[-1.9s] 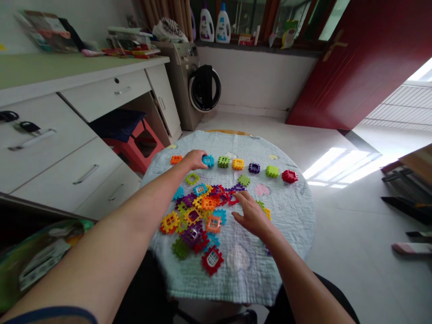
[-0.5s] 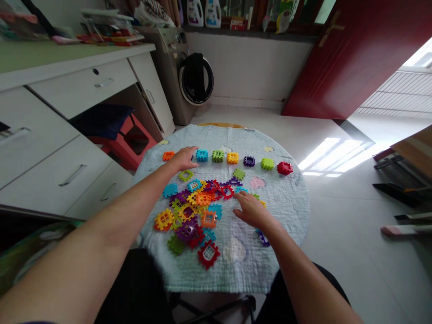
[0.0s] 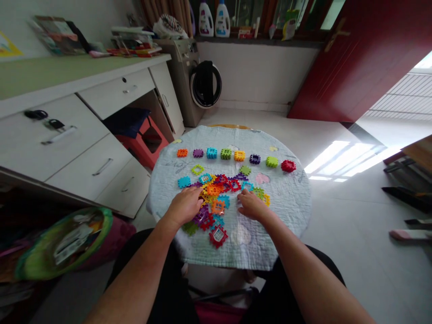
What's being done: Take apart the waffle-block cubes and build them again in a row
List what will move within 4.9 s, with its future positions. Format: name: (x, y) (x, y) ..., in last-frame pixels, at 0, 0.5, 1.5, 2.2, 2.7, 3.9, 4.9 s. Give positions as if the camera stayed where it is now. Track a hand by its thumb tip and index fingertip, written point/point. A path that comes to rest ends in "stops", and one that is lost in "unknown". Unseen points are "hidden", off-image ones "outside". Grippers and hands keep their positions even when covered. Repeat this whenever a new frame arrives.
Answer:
red waffle tiles: (232, 184) (235, 185) (240, 189) (242, 195) (249, 195) (246, 200) (242, 204)
left hand: (201, 199)/(204, 192) (201, 187)/(204, 181) (222, 199)/(227, 191) (224, 196)/(225, 186) (224, 197)/(227, 191) stops
right hand: (241, 208)/(239, 204) (230, 199)/(225, 180) (247, 186)/(244, 186) (241, 196)/(241, 188) (251, 189)/(248, 193) (243, 207)/(248, 196) (242, 210)/(243, 202)

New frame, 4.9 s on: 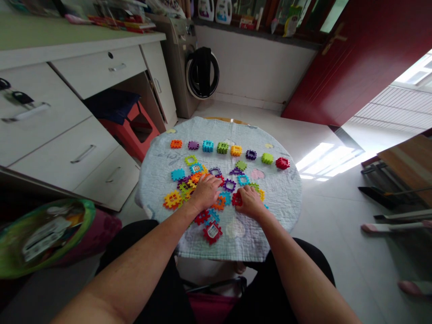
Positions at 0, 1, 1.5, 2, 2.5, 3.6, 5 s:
red waffle tiles: (238, 199) (278, 169) (284, 160) stops
dark purple square frame tile: (229, 185) (229, 185) (229, 185) (229, 185) (229, 185) (229, 185) (238, 194)
left hand: (219, 192)/(224, 184) (217, 190)/(223, 181) (215, 189)/(220, 181) (215, 190)/(220, 183) (214, 189)/(219, 182) (194, 180)/(200, 176) (185, 166)/(188, 165)
right hand: (237, 205)/(238, 197) (277, 176)/(277, 166) (285, 167)/(285, 158) (286, 166)/(283, 159) (285, 166)/(287, 153) (241, 203)/(232, 198) (240, 194)/(239, 190)

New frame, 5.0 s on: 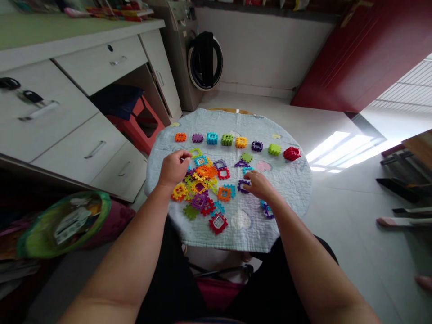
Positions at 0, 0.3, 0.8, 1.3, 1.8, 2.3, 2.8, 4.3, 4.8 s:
dark purple square frame tile: (244, 186) (244, 187) (249, 175) (242, 178) (242, 178) (242, 178) (242, 178) (241, 176) (258, 144)
dark purple square frame tile: (268, 212) (268, 212) (268, 212) (268, 212) (246, 202) (240, 203) (242, 197) (241, 176) (258, 143)
left hand: (189, 159)/(192, 158) (191, 164)/(194, 162) (206, 170)/(207, 166) (206, 169)/(209, 166) (208, 170)/(210, 168) (192, 174)/(193, 170) (208, 178)/(211, 170) (186, 155)/(183, 153) (189, 155)/(185, 152)
right hand: (246, 186)/(245, 182) (244, 191)/(244, 184) (252, 183)/(253, 169) (272, 222)/(271, 208) (250, 199)/(244, 195) (240, 211)/(238, 201) (245, 200)/(245, 188) (245, 181)/(238, 172) (261, 149)/(262, 142)

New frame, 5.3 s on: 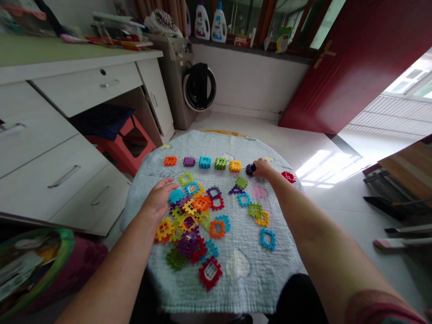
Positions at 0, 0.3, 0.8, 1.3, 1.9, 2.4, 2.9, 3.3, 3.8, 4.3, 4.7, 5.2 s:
light blue waffle tile: (223, 223) (223, 223) (223, 223) (223, 223) (223, 223) (222, 222) (226, 219) (227, 227) (247, 216) (266, 234) (241, 207) (240, 208)
light blue square frame tile: (244, 200) (244, 200) (244, 200) (244, 200) (242, 207) (240, 213) stops
left hand: (180, 185)/(175, 180) (181, 184)/(175, 180) (183, 187)/(179, 181) (190, 193)/(186, 185) (188, 192)/(183, 185) (190, 193)/(186, 185) (192, 193)/(188, 185) (193, 192)/(188, 185) (193, 193)/(188, 185) (192, 191)/(188, 184) (193, 192)/(188, 184) (184, 189)/(179, 182)
right hand: (254, 174)/(254, 168) (253, 175)/(252, 168) (255, 186)/(254, 175) (272, 225)/(268, 222) (246, 210)/(242, 209) (226, 227)/(221, 217) (235, 222)/(230, 221) (228, 238)/(226, 222) (246, 228)/(245, 210) (267, 246)/(264, 230) (242, 216)/(241, 203) (239, 217)/(239, 207)

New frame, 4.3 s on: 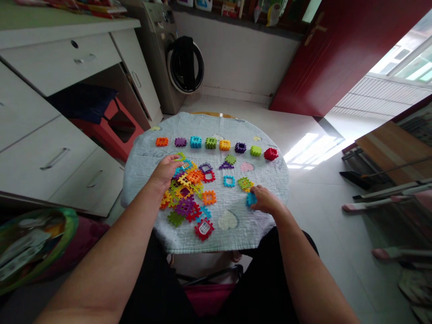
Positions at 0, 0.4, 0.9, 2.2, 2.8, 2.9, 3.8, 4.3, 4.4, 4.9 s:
light blue waffle tile: (251, 199) (230, 179) (229, 180) (193, 139) stops
light blue square frame tile: (229, 182) (229, 182) (227, 182) (191, 139) hidden hidden hidden hidden hidden hidden
orange waffle tiles: (194, 176) (194, 176) (194, 176) (194, 176) (194, 176) (194, 176) (194, 176) (194, 176) (209, 175) (217, 181)
orange window tile: (209, 197) (209, 197) (209, 197) (209, 197) (209, 197) (209, 197) (216, 189) hidden hidden hidden
left hand: (185, 164)/(180, 158) (185, 164)/(181, 158) (177, 162)/(172, 157) (166, 155)/(165, 152) (167, 157)/(165, 153) (171, 159)/(169, 155) (195, 186)/(199, 180) (200, 192)/(205, 191) (199, 186)/(203, 186) (193, 184)/(195, 176)
right hand: (252, 206)/(249, 195) (230, 186)/(230, 175) (228, 187)/(229, 179) (195, 143)/(196, 136) (195, 150)/(194, 141) (199, 163)/(198, 156) (218, 205)/(210, 202) (216, 193)/(208, 186) (216, 190)/(210, 186) (216, 183)/(219, 170)

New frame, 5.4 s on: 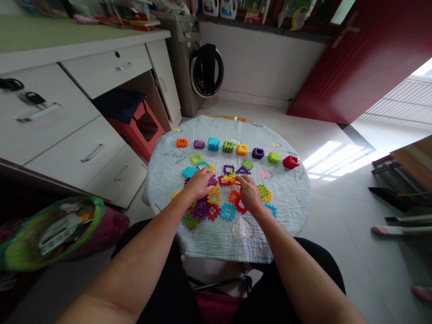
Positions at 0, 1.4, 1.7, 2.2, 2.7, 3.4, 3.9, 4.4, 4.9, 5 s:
orange waffle tiles: (233, 181) (241, 188) (239, 187) (238, 187) (237, 186) (232, 190) (231, 189) (230, 188) (218, 176) (216, 174)
left hand: (214, 187)/(216, 177) (215, 177)/(218, 170) (218, 178)/(220, 173) (219, 179)/(222, 174) (228, 189)/(231, 179) (232, 198)/(236, 184) (228, 195)/(235, 182) (229, 197)/(235, 181) (219, 184)/(220, 171) (219, 183)/(218, 170)
right hand: (242, 186)/(233, 178) (248, 191)/(247, 179) (244, 192)/(245, 181) (239, 192)/(237, 175) (238, 191)/(237, 175) (231, 198)/(230, 176) (231, 198)/(231, 174) (233, 197)/(230, 175) (241, 208)/(240, 196) (240, 215)/(239, 199)

